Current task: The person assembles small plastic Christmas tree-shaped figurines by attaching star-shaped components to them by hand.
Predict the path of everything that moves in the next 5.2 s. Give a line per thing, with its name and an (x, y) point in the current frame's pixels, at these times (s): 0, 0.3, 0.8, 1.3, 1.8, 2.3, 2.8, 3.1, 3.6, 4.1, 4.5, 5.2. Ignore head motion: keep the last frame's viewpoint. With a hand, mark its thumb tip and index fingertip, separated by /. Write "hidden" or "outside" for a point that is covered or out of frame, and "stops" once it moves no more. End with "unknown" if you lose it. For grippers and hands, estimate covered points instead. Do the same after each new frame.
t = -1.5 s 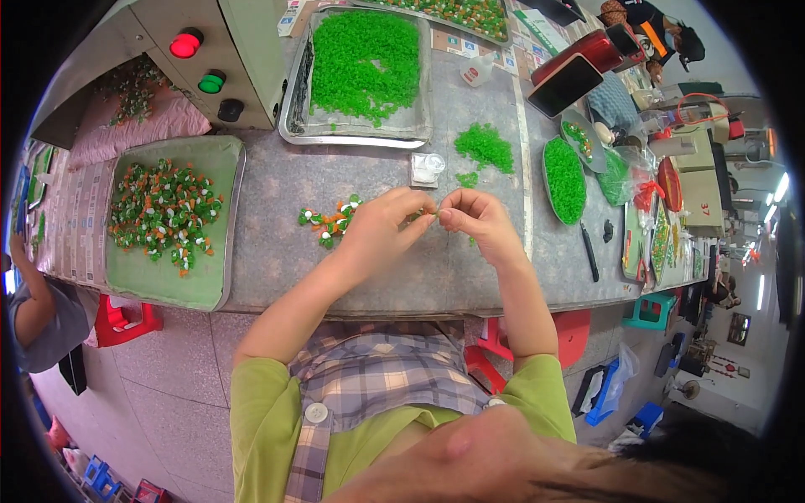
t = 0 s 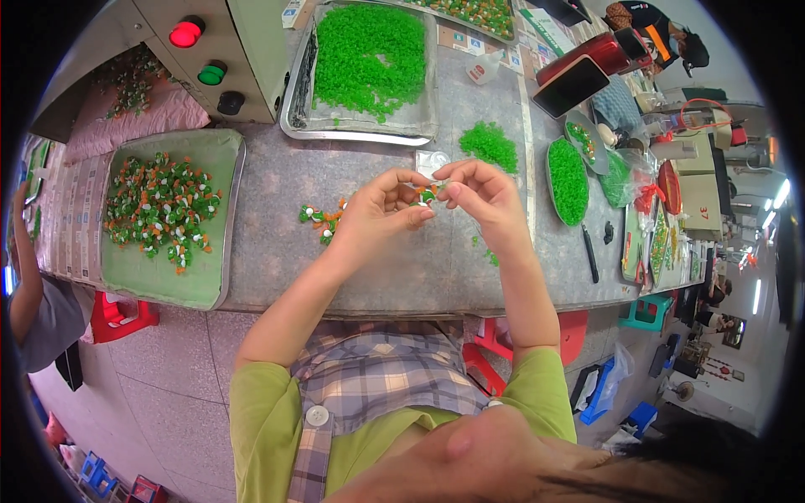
small green, white and orange plastic figurine: (426, 196) (426, 202) (432, 207) (434, 211) (436, 214) (439, 217) (431, 227) (433, 213) (445, 230) (436, 220) (426, 197) (422, 192)
left hand: (430, 212)/(425, 181) (432, 214)/(435, 185) (438, 227)/(436, 189) (439, 226)/(434, 191) (438, 231)/(435, 194) (437, 235)/(439, 200) (428, 217)/(440, 208) (425, 204)/(425, 188) (439, 220)/(440, 221) (432, 222)/(428, 214) (423, 199)/(421, 177) (423, 198)/(425, 171)
right hand: (447, 189)/(449, 191) (452, 194)/(449, 191) (448, 207)/(452, 207) (445, 209)/(451, 208) (445, 211)/(456, 214) (461, 205)/(461, 203) (449, 225)/(448, 219) (491, 173)/(489, 170) (463, 196)/(462, 195) (444, 218)/(445, 213) (461, 164)/(461, 167) (458, 162)/(458, 165)

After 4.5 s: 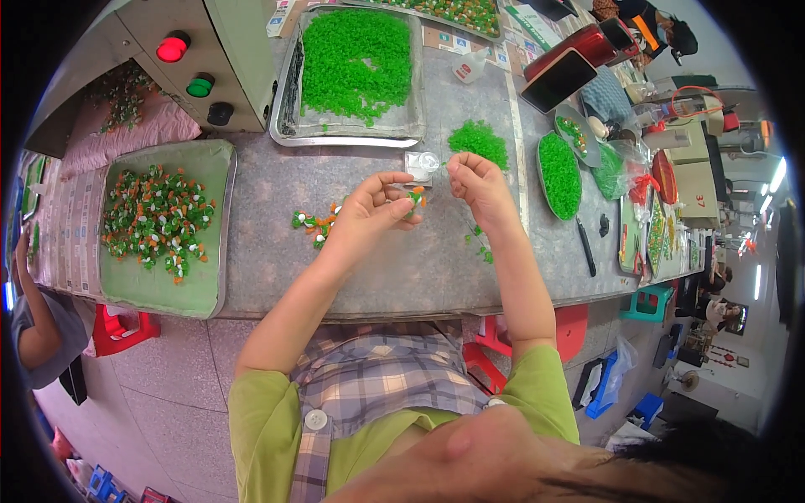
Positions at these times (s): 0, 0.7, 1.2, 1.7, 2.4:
left hand: (413, 200)/(411, 179) (412, 199)/(415, 172) (420, 214)/(411, 178) (424, 224)/(416, 188) (423, 226)/(419, 193)
right hand: (450, 164)/(450, 166) (448, 162)/(448, 164) (428, 206)/(432, 202) (427, 209)/(431, 206) (428, 215)/(433, 213)

